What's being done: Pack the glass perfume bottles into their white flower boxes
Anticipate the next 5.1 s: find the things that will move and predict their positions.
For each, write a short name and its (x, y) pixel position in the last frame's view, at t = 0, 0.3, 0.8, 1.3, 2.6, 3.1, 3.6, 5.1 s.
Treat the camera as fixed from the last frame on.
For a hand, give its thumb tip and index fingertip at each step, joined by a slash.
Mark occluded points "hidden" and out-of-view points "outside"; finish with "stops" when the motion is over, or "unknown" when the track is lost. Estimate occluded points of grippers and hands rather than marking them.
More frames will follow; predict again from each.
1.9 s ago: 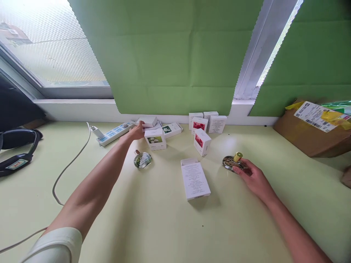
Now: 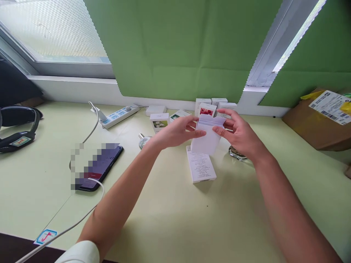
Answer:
plain white cardboard insert: (207, 136) (209, 133) (212, 131) (211, 129) (219, 116) (223, 108) (222, 109) (217, 119)
open white box with printed text: (201, 166) (201, 166) (201, 166) (201, 166) (201, 159) (201, 151) stops
left hand: (207, 133)/(206, 126) (208, 131)/(209, 123) (210, 129)/(215, 119) (206, 128)/(210, 116) (198, 151)/(195, 147) (198, 144)/(210, 140) (193, 143)/(214, 137) (201, 142)/(209, 112)
right hand: (214, 128)/(215, 112) (215, 130)/(216, 114) (215, 125)/(216, 111) (217, 123)/(214, 111) (232, 114)/(241, 100) (238, 110)/(251, 96) (240, 111)/(246, 98) (238, 119)/(239, 97)

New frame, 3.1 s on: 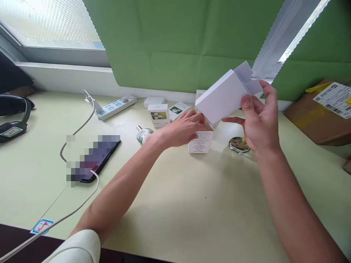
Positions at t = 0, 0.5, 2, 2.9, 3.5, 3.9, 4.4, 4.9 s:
plain white cardboard insert: (226, 96) (224, 97) (218, 108) (213, 113) (210, 118) (210, 120) (208, 124) (205, 130)
left hand: (197, 136)/(210, 132) (193, 135)/(215, 129) (201, 133)/(210, 101) (199, 135)/(210, 121) (196, 138)/(209, 129) (194, 137)/(208, 128) (193, 141)/(206, 132) (199, 128)/(208, 121)
right hand: (242, 99)/(257, 83) (243, 99)/(251, 85) (242, 108)/(244, 84) (231, 111)/(228, 95) (224, 115)/(221, 98) (221, 118)/(216, 104) (218, 121)/(213, 105) (214, 135)/(209, 125)

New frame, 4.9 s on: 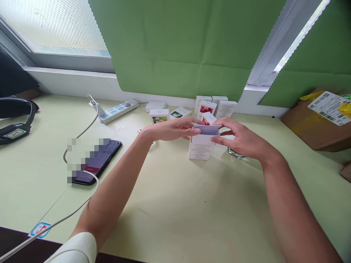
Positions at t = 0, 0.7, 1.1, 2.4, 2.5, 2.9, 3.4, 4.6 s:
plain white cardboard insert: (205, 134) (204, 138) (204, 137) (203, 138) (203, 137) (203, 137) (205, 138) (200, 130)
open white box with printed text: (201, 150) (201, 151) (201, 151) (200, 150) (199, 150) (199, 149) (200, 150) (194, 146)
left hand: (199, 133)/(208, 126) (199, 140)/(206, 133) (198, 141)/(208, 134) (199, 130)/(210, 131) (198, 130)/(210, 131) (196, 130)/(212, 132) (200, 136)/(211, 134) (197, 123)/(197, 126)
right hand: (213, 139)/(209, 130) (214, 140)/(206, 130) (212, 141)/(205, 129) (207, 151)/(203, 141) (207, 151)/(204, 142) (207, 151)/(203, 142) (207, 153)/(202, 142) (199, 151)/(194, 141)

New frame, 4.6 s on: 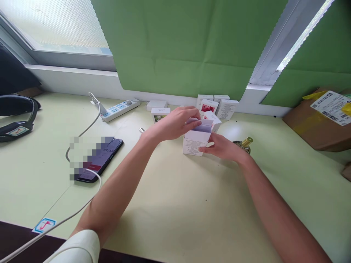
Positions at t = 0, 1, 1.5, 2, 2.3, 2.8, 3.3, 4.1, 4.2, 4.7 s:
plain white cardboard insert: (202, 128) (201, 135) (202, 133) (204, 129) hidden hidden hidden (204, 131) (206, 132) (208, 137)
open white box with printed text: (195, 144) (194, 145) (195, 145) (197, 144) (197, 143) (197, 137) (199, 138) (197, 145) (198, 145) (200, 148)
left hand: (199, 121)/(199, 124) (196, 136)/(204, 126) (197, 134)/(206, 124) (201, 128)/(203, 130) (194, 129)/(199, 129) (188, 122)/(192, 122) (193, 124)/(196, 124) (199, 137)/(204, 140) (200, 138)/(206, 142) (201, 141)/(207, 144)
right hand: (200, 149)/(195, 139) (198, 150)/(194, 139) (198, 149)/(194, 136) (201, 148)/(198, 137) (202, 144)/(200, 129) (203, 133)/(198, 126) (203, 130)/(199, 124) (201, 146)/(197, 138) (202, 147)/(198, 136) (220, 139)/(216, 122)

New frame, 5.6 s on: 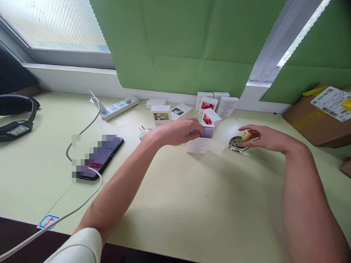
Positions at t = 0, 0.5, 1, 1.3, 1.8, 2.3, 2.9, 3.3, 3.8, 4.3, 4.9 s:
round glass perfume bottle with gold cap: (240, 142) (239, 123) (208, 128) (206, 130) (204, 132) (204, 132) (204, 132) (204, 132) (203, 132) (202, 133) (200, 132)
left hand: (198, 136)/(202, 139) (199, 138)/(206, 135) (202, 141)/(206, 132) (199, 143)/(207, 125) (199, 145)/(209, 126) (203, 144)/(208, 130) (202, 138)/(199, 132) (202, 138)/(200, 131) (198, 136)/(203, 128) (203, 134)/(202, 129) (201, 132)/(198, 130)
right hand: (243, 143)/(238, 132) (247, 127)/(252, 97) (216, 132)/(216, 103) (214, 133)/(211, 114) (213, 135)/(207, 123) (212, 138)/(204, 125) (209, 138)/(202, 125) (208, 137)/(204, 124) (207, 136)/(203, 122) (207, 136)/(201, 124) (204, 135)/(201, 123)

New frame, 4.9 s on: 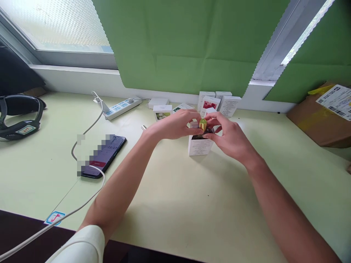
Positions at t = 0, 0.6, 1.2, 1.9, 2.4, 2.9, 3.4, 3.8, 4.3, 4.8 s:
open white box with printed text: (200, 147) (207, 143) (207, 145) (205, 143) (206, 143) (206, 144) (207, 144) (207, 145) stops
round glass perfume bottle with gold cap: (202, 131) (220, 118) (216, 114) (217, 117) (215, 121) (209, 125) (209, 127) (209, 129) (210, 131) (210, 133)
left hand: (203, 131)/(200, 129) (202, 142)/(209, 120) (203, 141)/(204, 142) (200, 138)/(203, 132) (201, 141)/(205, 129) (201, 140)/(207, 126) (201, 141)/(211, 122) (201, 142)/(211, 126) (202, 143)/(210, 128) (207, 140)/(209, 130)
right hand: (206, 134)/(203, 122) (227, 118)/(235, 91) (223, 115)/(238, 86) (223, 119)/(227, 93) (223, 123)/(220, 103) (220, 127)/(209, 113) (220, 129)/(207, 119) (220, 131)/(205, 123) (217, 133)/(205, 125) (213, 136)/(204, 127)

